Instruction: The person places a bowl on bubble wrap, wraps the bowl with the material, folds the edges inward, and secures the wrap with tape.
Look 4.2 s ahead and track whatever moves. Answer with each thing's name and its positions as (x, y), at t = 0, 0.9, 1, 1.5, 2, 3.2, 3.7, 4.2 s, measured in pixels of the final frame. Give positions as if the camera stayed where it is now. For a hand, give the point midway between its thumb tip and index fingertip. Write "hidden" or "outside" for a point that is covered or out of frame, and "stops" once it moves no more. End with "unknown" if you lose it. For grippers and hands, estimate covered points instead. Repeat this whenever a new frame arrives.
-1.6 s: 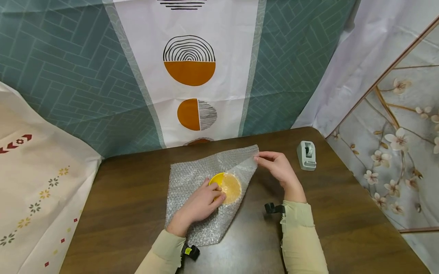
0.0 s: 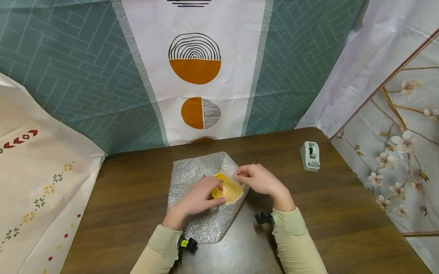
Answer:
left hand: (221, 196) (216, 182) (216, 182) (216, 182) (216, 182) (183, 163) (167, 166) (175, 168)
right hand: (233, 179) (223, 191) (222, 192) (221, 196) (221, 198) (224, 202) stops

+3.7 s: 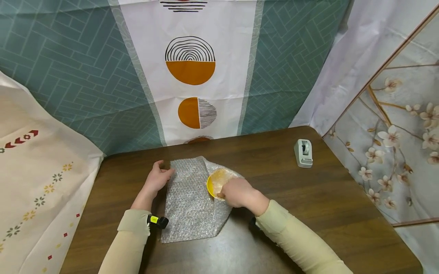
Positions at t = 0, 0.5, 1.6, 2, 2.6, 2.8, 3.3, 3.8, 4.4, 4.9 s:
clear bubble wrap sheet: (199, 197) (199, 197) (199, 197) (199, 198) (199, 197) (200, 196) (202, 195) (207, 200) (207, 201) (211, 200)
left hand: (165, 165) (173, 167) (170, 167) (172, 169) (176, 163) (181, 159) (198, 153) (210, 171) (213, 176) (218, 180)
right hand: (220, 200) (221, 200) (223, 199) (222, 197) (222, 198) (221, 198) (222, 198) (222, 198) (219, 195) (235, 181)

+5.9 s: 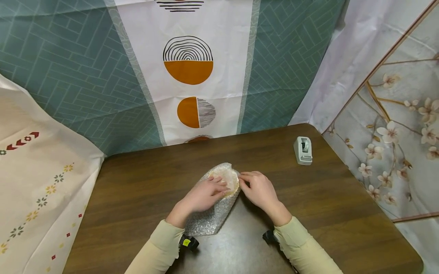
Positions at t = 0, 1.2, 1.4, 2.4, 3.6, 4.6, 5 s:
left hand: (225, 192) (229, 199) (228, 199) (225, 201) (223, 188) (183, 211) (178, 218)
right hand: (237, 178) (230, 184) (230, 188) (227, 191) (228, 194) (224, 191) (223, 191)

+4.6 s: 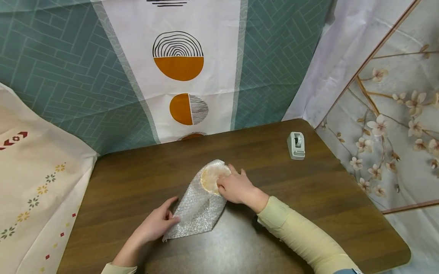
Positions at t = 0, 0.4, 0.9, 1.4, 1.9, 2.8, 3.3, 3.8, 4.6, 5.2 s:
clear bubble wrap sheet: (202, 201) (202, 200) (201, 200) (201, 200) (201, 199) (209, 189) (213, 183) (215, 183) stops
left hand: (177, 208) (171, 215) (166, 219) (167, 220) (163, 226) (182, 196) (201, 182) (210, 177) (218, 183) (221, 191)
right hand: (217, 188) (217, 187) (216, 186) (217, 187) (217, 186) (216, 187) (214, 181) (215, 183) (227, 184) (229, 183)

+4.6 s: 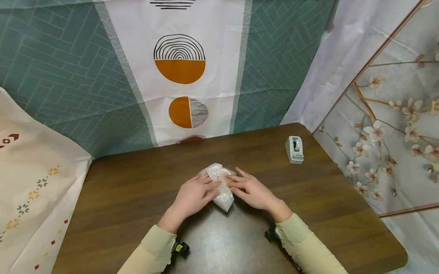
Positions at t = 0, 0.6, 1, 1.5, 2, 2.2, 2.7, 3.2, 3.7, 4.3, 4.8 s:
left hand: (218, 187) (221, 195) (220, 197) (220, 196) (225, 198) stops
right hand: (227, 188) (230, 187) (231, 188) (231, 188) (284, 158) (303, 153) (296, 154) (297, 155) (300, 152) (303, 155) (300, 150)

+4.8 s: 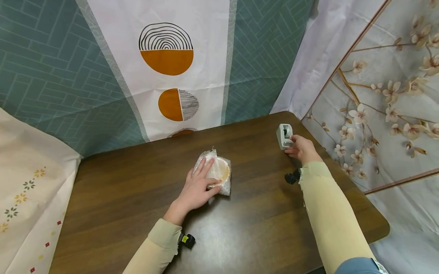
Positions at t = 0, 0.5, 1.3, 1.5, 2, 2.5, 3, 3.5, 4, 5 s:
right hand: (290, 138) (289, 138) (292, 139) (291, 140) (291, 141) (295, 147) (289, 159) (293, 162) stops

